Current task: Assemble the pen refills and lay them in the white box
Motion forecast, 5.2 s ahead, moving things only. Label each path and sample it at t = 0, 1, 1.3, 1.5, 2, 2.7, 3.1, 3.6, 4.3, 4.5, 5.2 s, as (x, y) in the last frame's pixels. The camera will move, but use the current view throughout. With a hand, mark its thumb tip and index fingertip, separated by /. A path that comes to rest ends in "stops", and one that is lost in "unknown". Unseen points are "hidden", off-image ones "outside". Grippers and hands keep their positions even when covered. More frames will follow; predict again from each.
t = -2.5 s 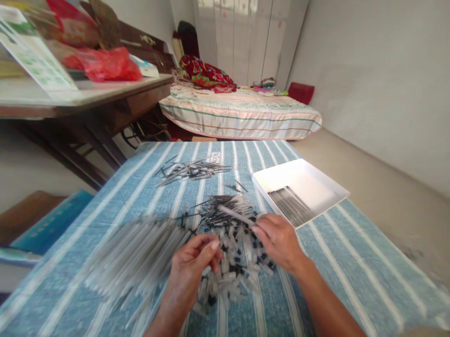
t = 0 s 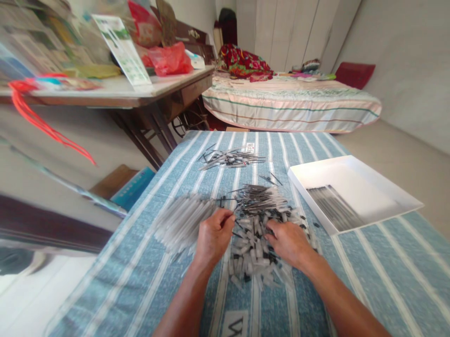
translucent pen barrel: hidden hidden hidden hidden hidden hidden hidden (246, 240) (235, 245) (231, 244) (234, 251)
left hand: (233, 219)/(234, 220) (226, 224)/(224, 229) (230, 226)/(231, 229) (234, 229)/(235, 230) (226, 221)/(225, 222) (215, 244)/(216, 249) (235, 237)/(233, 243) (247, 214)/(244, 221) (244, 221)/(244, 226) (242, 220)/(242, 224) (251, 232)/(252, 235)
right hand: (269, 236)/(270, 233) (276, 236)/(272, 233) (276, 237)/(272, 234) (275, 236)/(274, 238) (274, 237)/(273, 238) (276, 234)/(272, 234) (278, 234)/(272, 234) (277, 234)/(276, 236) (265, 215)/(262, 216) (265, 213)/(263, 214) (276, 212)/(275, 216)

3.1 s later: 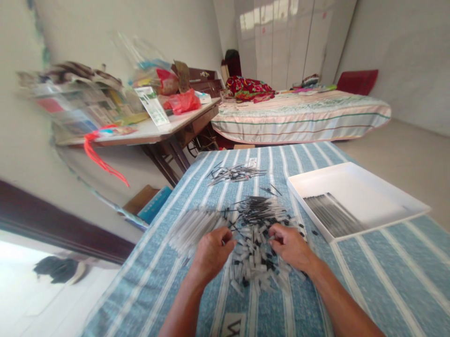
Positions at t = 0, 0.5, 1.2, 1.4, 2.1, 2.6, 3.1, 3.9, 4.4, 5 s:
translucent pen barrel: hidden (241, 245) (233, 249) (229, 247) (231, 254) (233, 257) (231, 258) (232, 249) (234, 250) (241, 253)
thin black pen refill: hidden hidden hidden hidden (263, 217) (259, 223) (254, 227) hidden hidden hidden
left hand: (233, 242)/(232, 247) (242, 222)/(241, 228) (240, 228)/(242, 233) (238, 227)/(239, 231) (245, 237)/(247, 240) (248, 239)/(248, 244) (249, 243)/(249, 247) (242, 235)/(243, 234) (245, 235)/(246, 237) (251, 244)/(252, 247)
right hand: (275, 241)/(270, 241) (272, 241)/(272, 242) (264, 224)/(262, 225) (264, 222)/(264, 223) (270, 219)/(270, 223) (266, 224)/(267, 228) (260, 230)/(260, 230) (277, 239)/(279, 243) (276, 253)/(280, 257) (254, 226)/(256, 227)

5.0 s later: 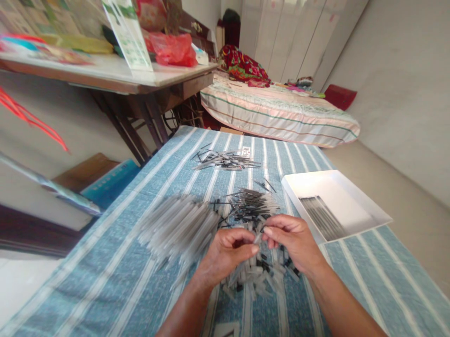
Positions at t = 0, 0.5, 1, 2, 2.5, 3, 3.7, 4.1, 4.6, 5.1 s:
translucent pen barrel: (245, 259) (245, 262) (245, 263) (248, 272) (248, 271) (249, 271) (250, 272) (251, 275) (253, 274) (252, 264)
small black pen end plug: (263, 230) (261, 233) (261, 240) (264, 256) (265, 254) (265, 257) (266, 257) (266, 262) hidden hidden
left hand: (259, 250)/(258, 253) (260, 251)/(259, 254) (259, 255)/(257, 259) (262, 272)/(257, 271) (262, 269)/(259, 267) (263, 271)/(259, 270) (265, 272)/(260, 269) (264, 276)/(261, 274) (263, 273)/(259, 272) (262, 267)/(259, 268)
right hand: (264, 230)/(263, 230) (263, 233)/(263, 235) (262, 242)/(262, 240) (263, 252)/(277, 273) (264, 248)/(275, 268) (265, 252)/(275, 269) (266, 252)/(275, 267) (266, 258)/(274, 268) (266, 251)/(279, 266) (275, 232)/(283, 252)

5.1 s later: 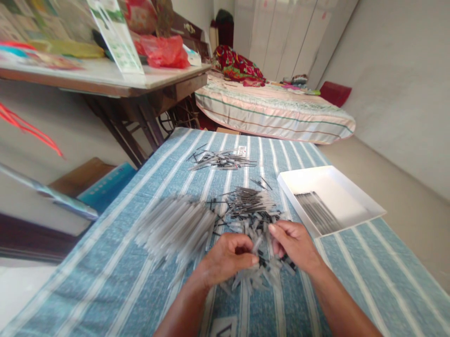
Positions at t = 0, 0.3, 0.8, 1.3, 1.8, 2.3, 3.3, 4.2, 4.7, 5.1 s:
translucent pen barrel: (247, 260) (241, 242) (235, 233) (232, 229) (234, 229) (237, 232) (242, 233) (313, 206) (320, 209) (320, 209)
translucent pen cap: hidden hidden hidden (263, 242) (260, 247) (263, 251) (262, 245) hidden hidden hidden
left hand: (257, 262)/(254, 264) (247, 238)/(243, 241) (238, 228)/(234, 229) (232, 223)/(228, 221) (234, 225)/(229, 222) (237, 226)/(233, 224) (241, 225)/(237, 228) (251, 227)/(248, 233) (254, 232)/(252, 237) (256, 234)/(253, 239)
right hand: (269, 228)/(278, 247) (268, 233)/(269, 240) (267, 238)/(259, 233) (263, 246)/(265, 247) (257, 253)/(260, 255) (261, 255)/(260, 260) (260, 245)/(263, 257) (310, 207)/(309, 213) (324, 212)/(326, 219) (327, 216)/(328, 223)

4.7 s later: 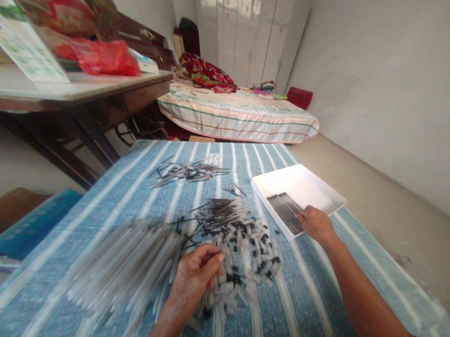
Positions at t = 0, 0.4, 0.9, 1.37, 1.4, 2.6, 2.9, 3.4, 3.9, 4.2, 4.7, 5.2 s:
left hand: (224, 254)/(222, 260) (226, 256)/(223, 262) (223, 256)/(220, 262) (217, 253)/(216, 258) (216, 253)/(216, 257) (177, 247)/(178, 243) (192, 254)/(191, 254) (190, 272)/(190, 277) (198, 257)/(196, 260) (201, 254)/(200, 256) (202, 256)/(202, 256) (203, 258)/(203, 260)
right hand: (297, 214)/(300, 220) (300, 217)/(303, 224) (302, 218)/(304, 221) (250, 250)/(251, 257) (247, 250)/(248, 257) (238, 247)/(232, 243) (240, 245)/(234, 237) (240, 246)/(235, 241) (233, 254)/(234, 256) (239, 244)/(235, 246) (232, 252)/(221, 247) (223, 262)/(216, 265)

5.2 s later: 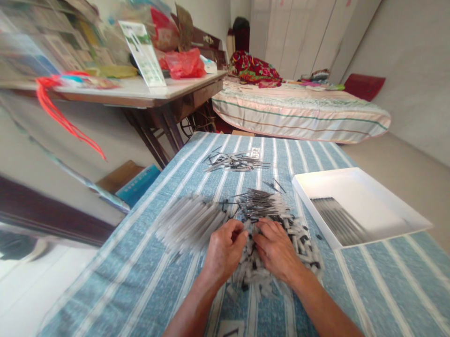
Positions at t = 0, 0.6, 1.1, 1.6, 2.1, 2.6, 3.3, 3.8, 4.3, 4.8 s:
translucent pen barrel: (243, 237) (250, 243) (254, 245) (253, 249) (249, 243) (250, 243) (255, 246) (256, 249) stops
thin black pen refill: hidden (285, 223) (284, 224) (274, 227) hidden hidden hidden hidden hidden hidden
left hand: (245, 232)/(245, 234) (253, 242)/(255, 242) (257, 245)/(258, 248) (262, 245)/(261, 244) (257, 239)/(256, 236) (258, 240)/(256, 239) (260, 243)/(258, 244) (262, 249)/(262, 251) (261, 252)/(261, 256) (260, 254)/(260, 257)
right hand: (260, 243)/(253, 243) (278, 230)/(279, 229) (281, 228)/(283, 227) (276, 241)/(273, 232) (262, 247)/(259, 245) (262, 245)/(262, 245) (274, 233)/(274, 233) (274, 233)/(271, 234) (272, 238)/(270, 242) (269, 241)/(270, 248)

